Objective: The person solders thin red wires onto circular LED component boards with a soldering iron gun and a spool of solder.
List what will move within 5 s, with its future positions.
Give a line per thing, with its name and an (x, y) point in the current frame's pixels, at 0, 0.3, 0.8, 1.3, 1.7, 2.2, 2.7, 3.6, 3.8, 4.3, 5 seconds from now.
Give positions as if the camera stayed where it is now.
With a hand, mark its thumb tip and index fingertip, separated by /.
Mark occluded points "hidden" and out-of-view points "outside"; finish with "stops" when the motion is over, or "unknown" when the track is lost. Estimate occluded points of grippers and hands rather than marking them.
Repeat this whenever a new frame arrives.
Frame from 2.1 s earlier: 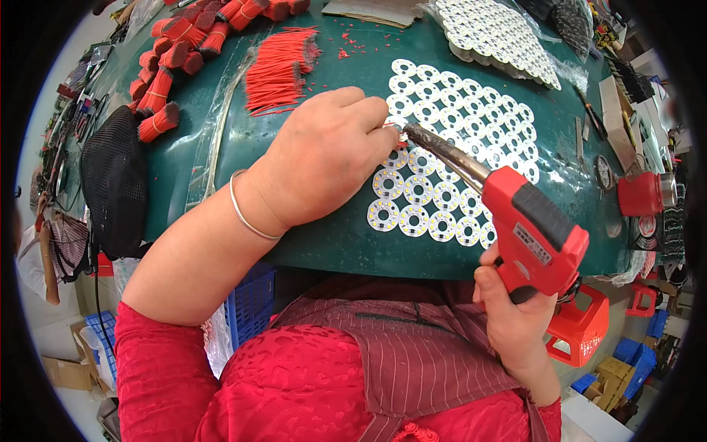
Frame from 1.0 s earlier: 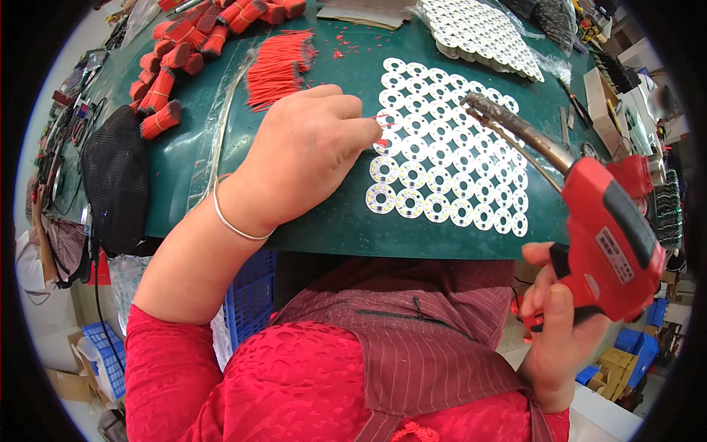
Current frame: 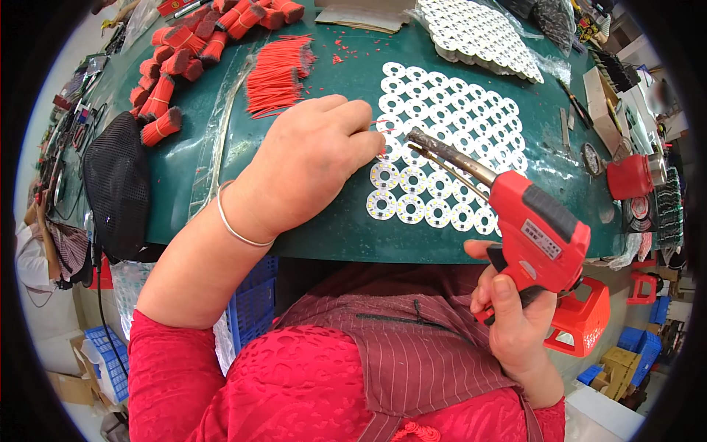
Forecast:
red soldering gun: (528, 221) (527, 220) (518, 220) (506, 219) (507, 221) (513, 230) (519, 238) (527, 234) (532, 236) (538, 254) (519, 252)
small bunch of thin red wires: (380, 155) (384, 154) (381, 153) (381, 154) (381, 153) (387, 150) (388, 165) (388, 160) (391, 159) (381, 185) (381, 182)
left hand: (360, 151)/(373, 142) (360, 152)/(375, 146) (358, 151)/(372, 148) (360, 153)/(370, 148) (360, 153)/(370, 148) (370, 149)/(378, 144) (372, 163)/(380, 160) (374, 163)/(380, 158) (374, 163)/(380, 158) (364, 185)/(374, 180) (359, 180)/(366, 176)
right hand: (500, 275)/(498, 248) (502, 274)/(501, 234) (491, 276)/(497, 222) (477, 272)/(490, 233) (472, 276)/(488, 234) unknown

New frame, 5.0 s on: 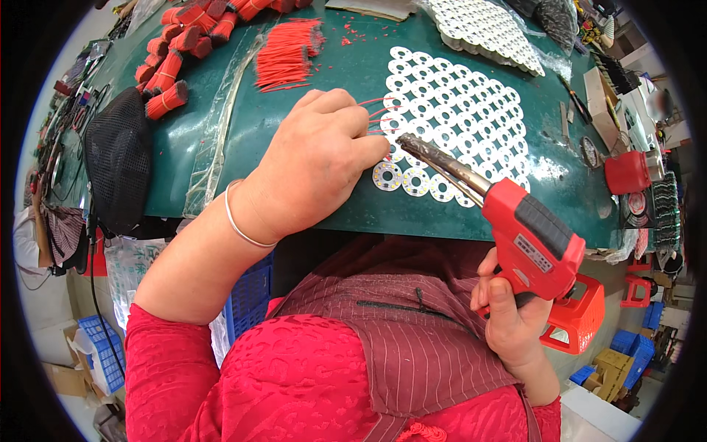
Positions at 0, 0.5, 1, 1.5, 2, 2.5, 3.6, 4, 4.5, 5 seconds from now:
red soldering gun: (523, 229) (514, 225) (521, 225) (533, 231) (525, 239) (517, 237) (531, 251) (518, 253) (511, 250) (528, 252)
small bunch of thin red wires: (387, 156) (385, 156) (386, 154) (385, 152) (393, 165) hidden (381, 178) stops
left hand: (365, 154)/(372, 149) (365, 153)/(373, 148) (367, 152)/(377, 146) (371, 150)/(377, 144) (378, 165)/(384, 157) unknown
right hand: (487, 284)/(498, 244) (486, 279)/(494, 229) (488, 281)/(498, 232) (493, 286)/(511, 230) (487, 291)/(502, 250) (482, 286)/(501, 241) (488, 302)/(509, 250) (478, 307)/(495, 264) (475, 302)/(492, 258) (486, 302)/(509, 251)

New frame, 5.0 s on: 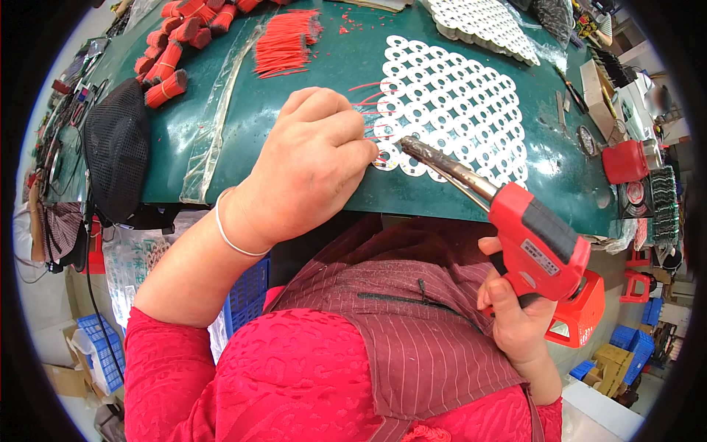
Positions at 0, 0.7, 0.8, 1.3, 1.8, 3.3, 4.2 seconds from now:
red soldering gun: (529, 232) (527, 244) (527, 244) (521, 245) (520, 246) (545, 258) (536, 258)
small bunch of thin red wires: (378, 159) (387, 170) (386, 170) hidden hidden (414, 171) (413, 170)
right hand: (488, 284)/(509, 231) (486, 295)/(502, 255) (486, 294)/(502, 254) (480, 297)/(497, 253) (478, 297)/(495, 255) (508, 306)/(520, 256) (499, 305)/(514, 259)

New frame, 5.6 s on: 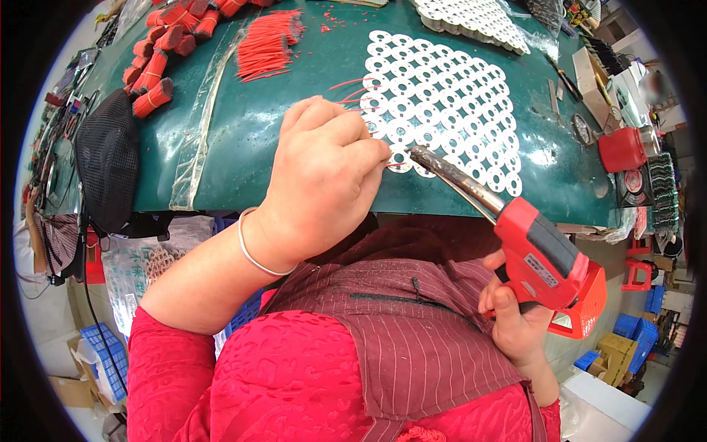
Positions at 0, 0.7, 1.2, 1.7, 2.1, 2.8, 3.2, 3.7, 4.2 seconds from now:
red soldering gun: (532, 244) (525, 241) (534, 241) (551, 236) stops
small bunch of thin red wires: hidden hidden hidden hidden hidden (276, 57) (282, 54) (299, 65) hidden
left hand: (378, 157)/(383, 156) (380, 157)/(380, 156) (380, 156)/(381, 155) (305, 104)/(319, 92) (256, 77)/(257, 71) (258, 66)/(263, 64) (262, 62)/(272, 54) (276, 67)/(285, 62) (293, 63)/(289, 67)
right hand: (495, 292)/(507, 245) (486, 290)/(497, 252) (498, 288)/(505, 242) (537, 294)/(513, 252) (533, 289)/(511, 248) stops

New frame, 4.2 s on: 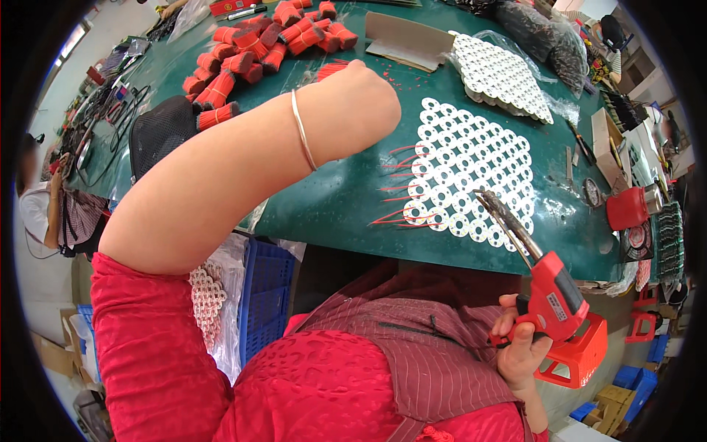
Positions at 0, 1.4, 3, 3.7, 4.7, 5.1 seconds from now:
red soldering gun: (552, 287) (557, 231) (527, 226) (545, 236) (531, 234) (537, 237)
left hand: (358, 120)/(355, 122) (427, 153)/(438, 151) (422, 156)/(430, 156) (428, 155)/(438, 153) (432, 164)/(436, 163) (430, 164)/(435, 163)
right hand: (528, 330)/(518, 299) (547, 266)/(527, 251) (505, 266)/(507, 244) (521, 275)/(525, 241) (508, 272)/(513, 248) (508, 276)/(516, 247)

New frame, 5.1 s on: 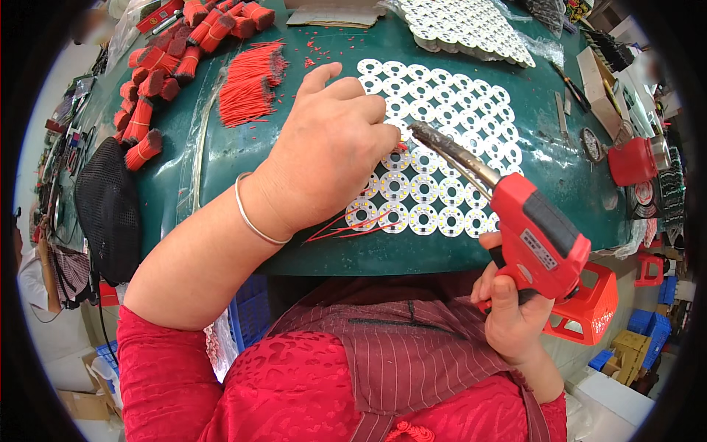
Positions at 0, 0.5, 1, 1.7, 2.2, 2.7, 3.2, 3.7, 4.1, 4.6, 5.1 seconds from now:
red soldering gun: (530, 224) (536, 239) (528, 243) (515, 242) (527, 243) (539, 254) (532, 255) (524, 255) (520, 255) (532, 255) (546, 264)
small bunch of thin red wires: (400, 147) (394, 151) (389, 161) (387, 164) (387, 164) (400, 171) (401, 172) (399, 174) (399, 174) (398, 173) (395, 187)
left hand: (377, 144)/(383, 141) (371, 147)/(378, 145) (371, 154)/(370, 156) (367, 154)/(373, 155) (367, 155)/(373, 152) (368, 166)/(381, 166) (380, 166)/(381, 166) (378, 168)/(377, 167) (377, 168)/(379, 166) (378, 168)/(381, 165) (373, 178)/(374, 181)
right hand: (493, 281)/(503, 236) (501, 298)/(511, 241) (494, 304)/(506, 245) (481, 296)/(490, 260) (492, 302)/(503, 246) (507, 311)/(515, 252) unknown

